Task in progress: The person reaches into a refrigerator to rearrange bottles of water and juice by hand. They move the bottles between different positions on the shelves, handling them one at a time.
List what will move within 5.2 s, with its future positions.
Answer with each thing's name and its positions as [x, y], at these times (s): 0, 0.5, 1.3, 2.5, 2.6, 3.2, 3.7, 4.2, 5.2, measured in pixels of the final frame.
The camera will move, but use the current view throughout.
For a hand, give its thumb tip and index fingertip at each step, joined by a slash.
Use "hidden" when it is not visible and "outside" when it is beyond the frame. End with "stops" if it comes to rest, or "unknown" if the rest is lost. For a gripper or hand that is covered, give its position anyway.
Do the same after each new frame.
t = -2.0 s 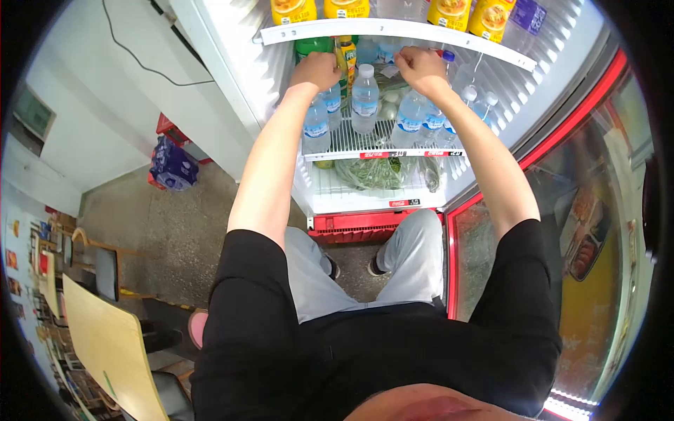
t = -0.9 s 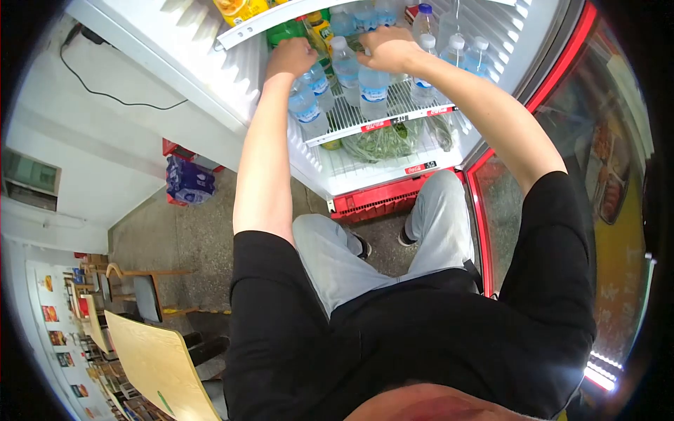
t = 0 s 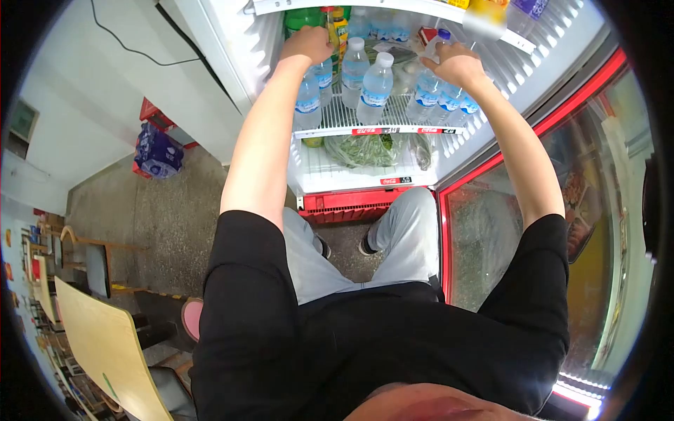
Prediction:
clear water bottle with blue label: [425, 95] [412, 87] [404, 80] stops
clear water bottle with blue label: [449, 101] [449, 101] [445, 97] [427, 88] stops
clear water bottle with blue label: [470, 104] [470, 104] [470, 104] [470, 104] [470, 104] [461, 102] [462, 102] [462, 102] [451, 105]
right hand: [424, 58]/[442, 51] [411, 56]/[425, 47] [449, 53]/[458, 52] [435, 58]/[444, 53] [432, 56]/[441, 50] [469, 55]/[470, 50] [471, 65]/[475, 63] [467, 60]/[474, 62] [397, 37]/[404, 27]

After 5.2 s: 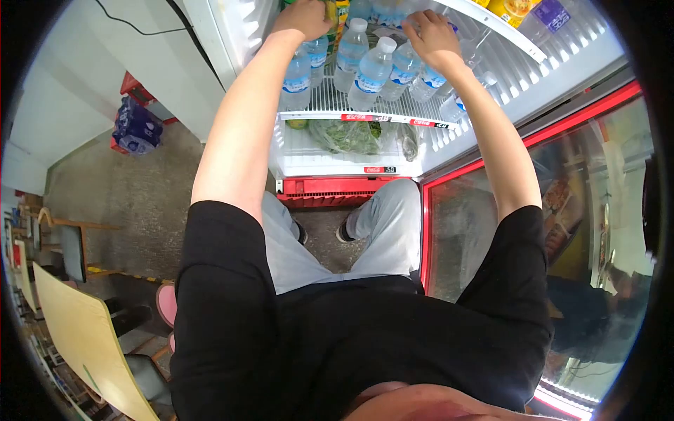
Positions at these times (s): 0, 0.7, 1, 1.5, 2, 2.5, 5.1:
clear water bottle with blue label: [371, 76] [371, 76] [371, 76] [373, 76] [390, 74] stops
clear water bottle with blue label: [401, 71] [412, 73] [413, 80] stops
clear water bottle with blue label: [315, 57] [315, 57] [315, 57] [315, 57] [315, 57] [315, 57] [330, 74]
left hand: [329, 18]/[316, 18] [327, 21]/[315, 20] [332, 19]/[316, 20] [328, 21]/[318, 21] [330, 22]/[317, 20] [332, 23]/[317, 21] [350, 41]/[330, 38]
right hand: [404, 24]/[412, 15] [408, 40]/[426, 39] [403, 19]/[419, 11] [377, 48]/[387, 35] [392, 43]/[409, 38] [380, 13]/[395, 16] [356, 36]/[360, 25]

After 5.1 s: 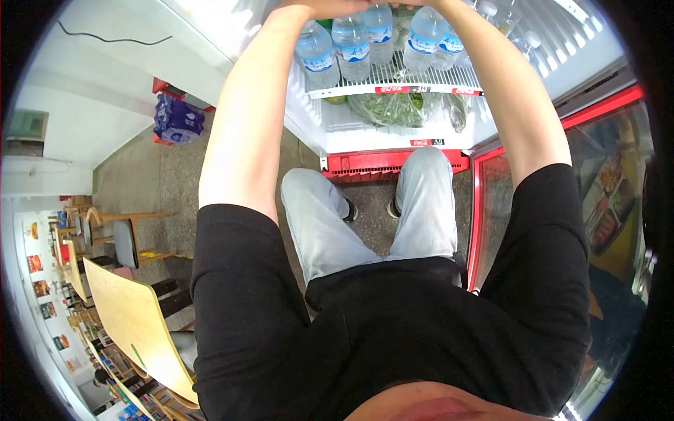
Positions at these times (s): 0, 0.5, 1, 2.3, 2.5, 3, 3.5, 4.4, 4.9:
clear water bottle with blue label: [378, 32] [380, 36] [383, 41] stops

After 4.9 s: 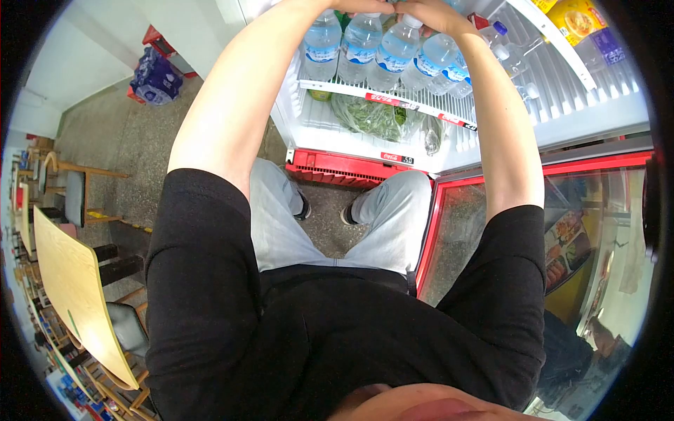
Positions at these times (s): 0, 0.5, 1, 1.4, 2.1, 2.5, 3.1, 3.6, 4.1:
left hand: [391, 12]/[366, 9] [391, 14]/[369, 10] [388, 16]/[365, 10] [392, 6]/[377, 10] outside/[380, 1] outside/[375, 3] stops

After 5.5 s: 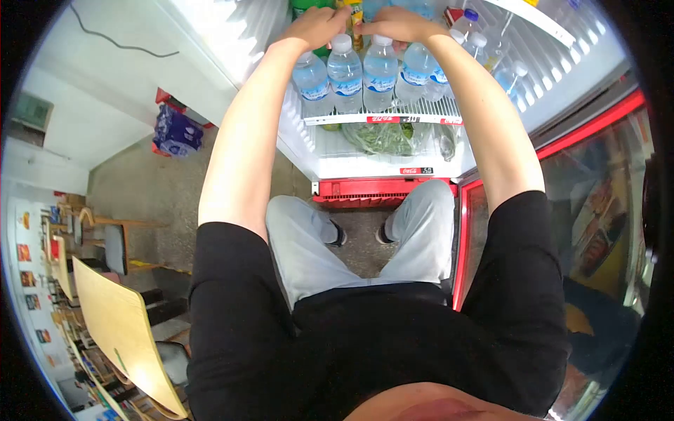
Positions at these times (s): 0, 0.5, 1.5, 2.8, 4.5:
green soda bottle: [312, 8] [319, 7] [326, 9] [323, 52] hidden
left hand: [347, 6]/[334, 31] [340, 7]/[327, 28] outside/[329, 27] [352, 11]/[340, 25] [357, 18]/[342, 27]
right hand: [351, 29]/[375, 37] [361, 29]/[375, 35] [355, 36]/[382, 38] [352, 34]/[372, 44] [363, 22]/[363, 34]

